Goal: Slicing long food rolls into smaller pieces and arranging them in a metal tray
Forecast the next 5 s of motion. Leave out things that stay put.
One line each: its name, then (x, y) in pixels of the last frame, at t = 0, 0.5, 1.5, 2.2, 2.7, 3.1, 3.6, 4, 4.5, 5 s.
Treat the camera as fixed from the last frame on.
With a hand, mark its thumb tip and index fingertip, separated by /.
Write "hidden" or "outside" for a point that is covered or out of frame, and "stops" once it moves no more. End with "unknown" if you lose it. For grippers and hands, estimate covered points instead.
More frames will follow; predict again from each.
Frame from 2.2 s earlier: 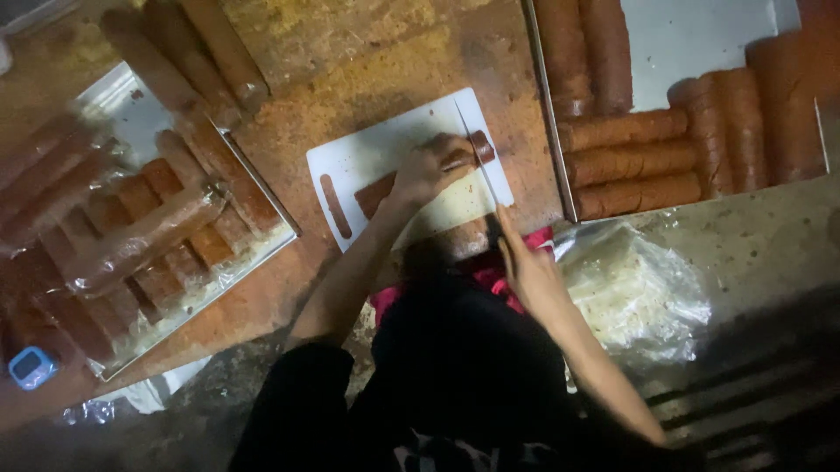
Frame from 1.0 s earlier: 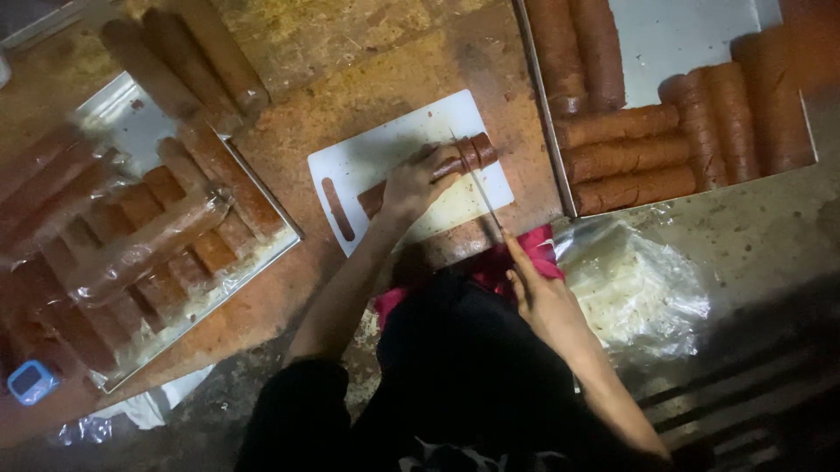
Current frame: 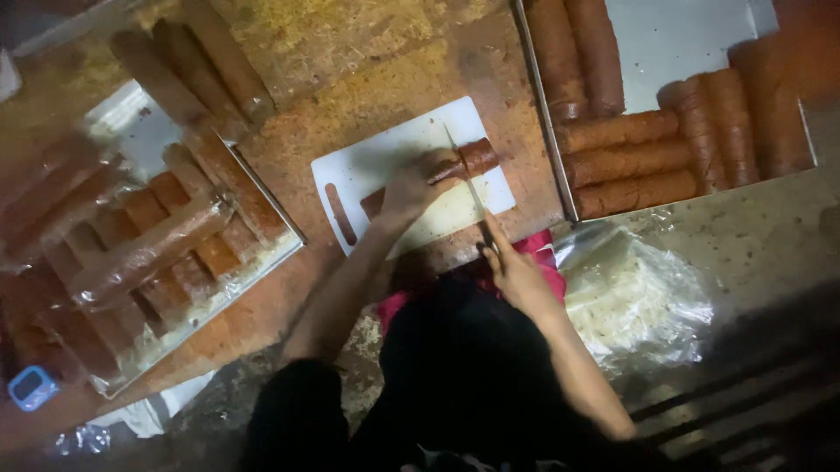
white-handled kitchen knife: (480, 210) (485, 232) (491, 245) (425, 158) (480, 259) (453, 241) (432, 204) (457, 257) (428, 221) (440, 248)
left hand: (461, 176)/(456, 158) (449, 185)/(449, 165) (440, 193)/(437, 167) (439, 188)/(434, 175) (428, 200)/(428, 173) (424, 194)/(422, 186) (431, 194)/(421, 179) (417, 208)/(406, 176) (416, 208)/(413, 190) (411, 206)/(409, 193)
right hand: (486, 257)/(486, 219) (499, 287)/(493, 245) (504, 306)/(497, 259) (436, 206)/(431, 167) (494, 316)/(491, 268) (468, 298)/(461, 250) (439, 252)/(437, 209) (473, 312)/(465, 264) (443, 273)/(437, 231) (452, 292)/(446, 251)

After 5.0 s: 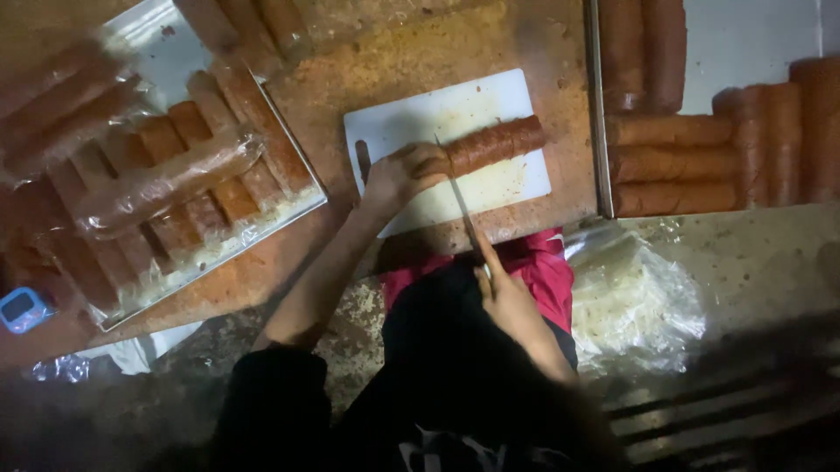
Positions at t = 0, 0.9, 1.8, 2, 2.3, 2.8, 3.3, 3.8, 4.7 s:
white-handled kitchen knife: (469, 220) (425, 149) (446, 218) (423, 185) (415, 176) (536, 203) (541, 90) (548, 119) (548, 119)
brown food roll: (469, 153) (467, 149) (463, 151) (461, 152) (461, 152) (465, 150) (463, 151) (627, 42) (698, 38)
left hand: (444, 173)/(442, 158) (430, 184)/(426, 157) (416, 187)/(417, 162) (412, 190)/(417, 167) (410, 181)/(412, 169) (418, 185)/(410, 162) (415, 192)/(411, 155) (569, 10)/outside outside
right hand: (472, 267)/(471, 225) (433, 199)/(428, 157) (467, 283)/(456, 238) (435, 233)/(427, 190) (427, 226)/(422, 184) (532, 254)/(541, 217) (526, 178)/(534, 114) (629, 114)/(706, 61) (673, 187)/(708, 160)

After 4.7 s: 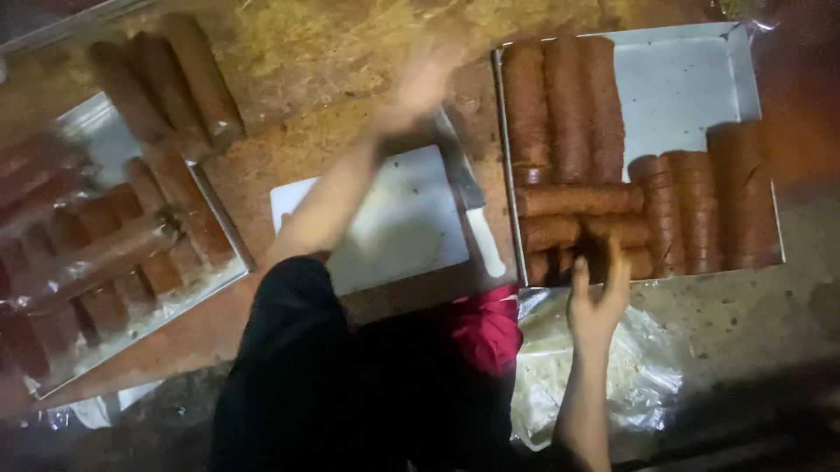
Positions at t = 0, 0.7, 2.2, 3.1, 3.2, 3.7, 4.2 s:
white-handled kitchen knife: (469, 190) (469, 190) (469, 190) (466, 185) (472, 188) (450, 266) (414, 188)
orange-brown food roll: (203, 79) (253, 72) (379, 209) (383, 225) stops
clear plastic wrapper: hidden (259, 71) (609, 356) hidden hidden hidden hidden
left hand: (448, 74)/(463, 42) (298, 120)/(240, 81) (402, 226)/(383, 188) (435, 223)/(431, 191) (431, 220)/(430, 188) (432, 219)/(433, 202) (429, 223)/(431, 203)
right hand: (584, 259)/(615, 232) (432, 267)/(433, 244) (606, 411)/(600, 414) (471, 249)/(486, 217) (472, 245)/(487, 219) (464, 329)/(466, 293) (424, 245)/(425, 207)

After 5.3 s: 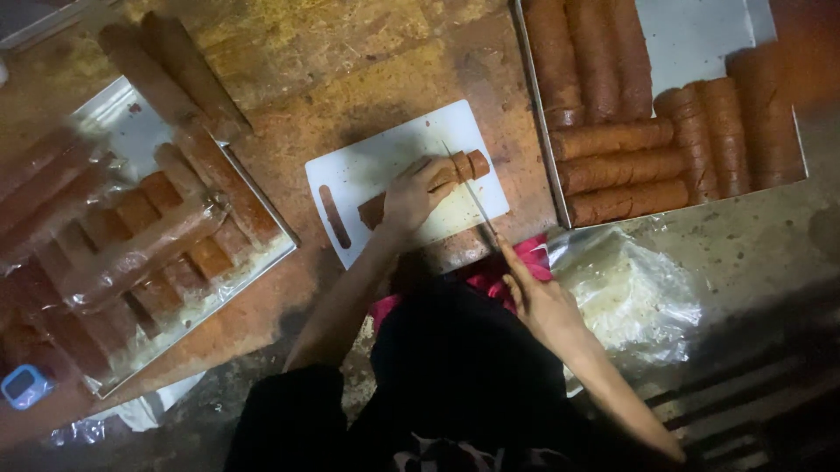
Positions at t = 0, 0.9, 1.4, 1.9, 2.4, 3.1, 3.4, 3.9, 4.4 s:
white-handled kitchen knife: (487, 223) (489, 252) (498, 261) (503, 259) (456, 196) (488, 256) (468, 245) (422, 162) (475, 265)
left hand: (456, 187)/(453, 166) (453, 183)/(449, 167) (450, 192)/(447, 166) (440, 194)/(437, 171) (444, 190)/(444, 173) (434, 194)/(428, 171) (433, 196)/(431, 182) (433, 193)/(431, 177) (415, 210)/(414, 185)
right hand: (508, 283)/(499, 242) (503, 315)/(499, 265) (517, 326)/(510, 278) (519, 323)/(513, 273) (466, 254)/(463, 215) (496, 318)/(493, 268) (481, 304)/(478, 261) (433, 221)/(427, 181) (490, 338)/(489, 292)

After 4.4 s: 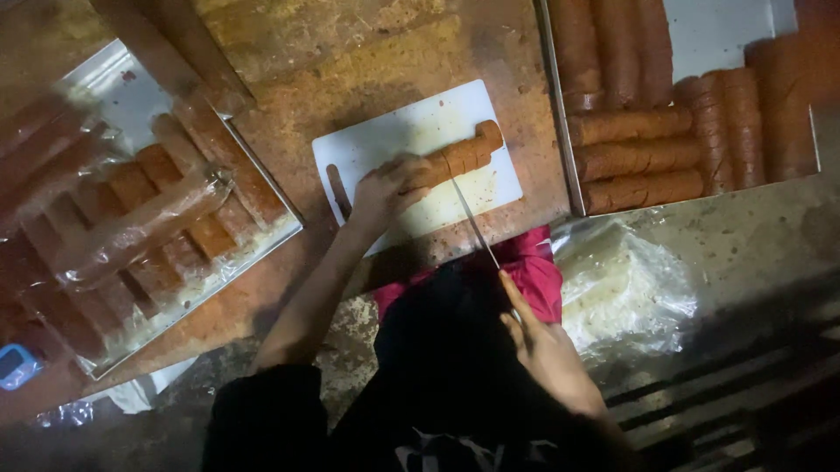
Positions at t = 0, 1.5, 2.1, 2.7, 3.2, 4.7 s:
white-handled kitchen knife: (488, 249) (453, 236) (427, 203) (447, 251) (396, 177) (449, 250)
left hand: (427, 192)/(427, 166) (423, 191)/(420, 173) (422, 188)/(420, 180) (407, 208)/(405, 183) (406, 199)/(398, 179) (389, 197)/(379, 187)
right hand: (503, 324)/(503, 276) (471, 299)/(463, 255) (443, 261)/(441, 219) (470, 316)/(459, 265) (414, 229)/(408, 187) (455, 286)/(455, 240)

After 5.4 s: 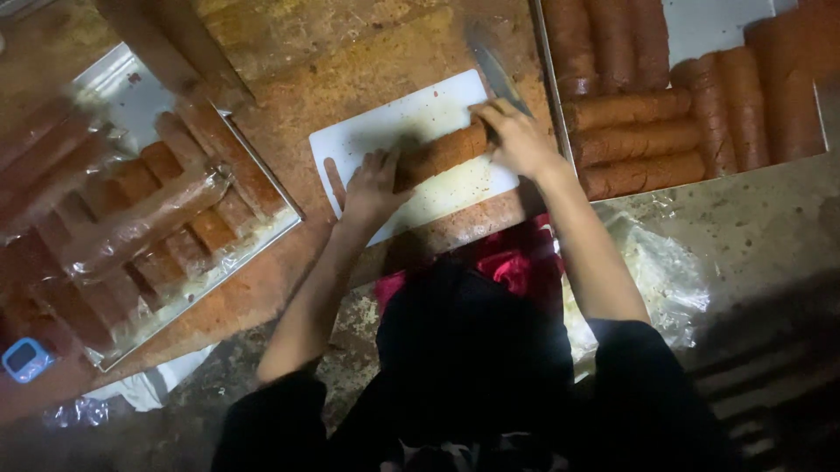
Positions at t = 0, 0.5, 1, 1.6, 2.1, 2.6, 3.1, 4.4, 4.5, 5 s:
orange-brown food roll: (440, 156) (422, 164) outside (705, 27) (726, 16) stops
dark brown food roll: (206, 52) (206, 52) (206, 52) (206, 52) (206, 52) (189, 37) (297, 56) (442, 145) (443, 153) (437, 138)
clear plastic wrapper: hidden hidden hidden hidden hidden (191, 39) (298, 55) (688, 199) (702, 224) (637, 302)
left hand: (410, 193)/(396, 154) (398, 208)/(382, 165) (606, 0)/outside (653, 67)/(668, 40) (499, 67)/(509, 7) (218, 46)/(184, 24) (333, 75)/(292, 61) (456, 153)/(445, 134) (453, 165)/(433, 129) (444, 161)/(425, 118)
right hand: (495, 156)/(469, 111) (476, 176)/(466, 126) (727, 18)/outside (751, 22)/outside (755, 27)/outside (601, 221)/(602, 206) (497, 211)/(494, 204) (743, 270)/(733, 274) (718, 302)/(707, 303) (634, 308)/(633, 312)

